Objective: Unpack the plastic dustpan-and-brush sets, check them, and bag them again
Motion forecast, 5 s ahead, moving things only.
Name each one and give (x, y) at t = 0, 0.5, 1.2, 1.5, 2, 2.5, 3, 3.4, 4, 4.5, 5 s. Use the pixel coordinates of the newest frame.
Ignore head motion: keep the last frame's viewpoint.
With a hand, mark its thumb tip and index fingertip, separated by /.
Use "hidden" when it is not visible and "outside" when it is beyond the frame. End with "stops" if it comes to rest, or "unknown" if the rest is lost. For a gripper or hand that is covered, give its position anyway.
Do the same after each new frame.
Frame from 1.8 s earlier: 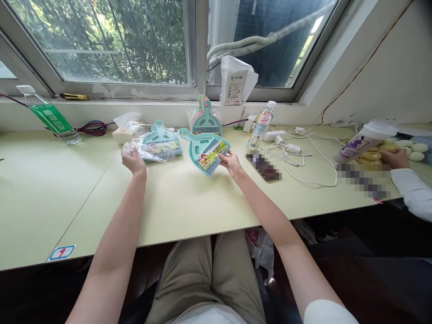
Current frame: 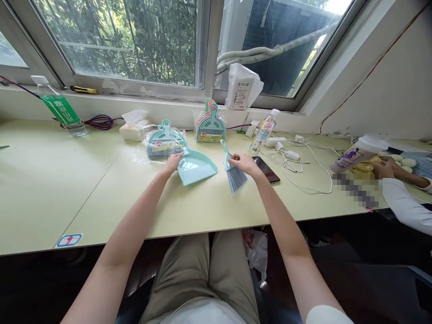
teal plastic dustpan: (196, 167) (201, 174) (218, 189) (219, 191) (219, 191) (208, 169) (200, 155) (196, 154) (199, 155) (199, 151) (203, 149)
small teal hand brush: (234, 172) (237, 183) (220, 188) (221, 190) (221, 190) (209, 170) (201, 158) (197, 157) (200, 155) (200, 152) (204, 150)
colourful paper label card: (242, 168) (242, 168) (242, 168) (242, 168) (242, 168) (242, 168) (230, 162) (235, 171) (212, 161) (208, 158) (210, 156)
left hand: (182, 152)/(184, 159) (189, 162)/(185, 166) (202, 172)/(208, 169) (203, 171)/(211, 169) (203, 175)/(208, 177) (201, 157)/(200, 152) (196, 157)/(194, 152) (191, 156)/(189, 150) (197, 156)/(192, 152) (199, 160)/(193, 149) (175, 144)/(169, 138)
right hand: (227, 160)/(230, 164) (234, 172)/(237, 172) (213, 175)/(217, 175) (212, 178)/(216, 179) (212, 180)/(215, 179) (206, 158)/(210, 160) (229, 165)/(226, 158) (227, 166)/(222, 158) (218, 151)/(220, 153) (214, 152)/(220, 148) (213, 153)/(214, 153)

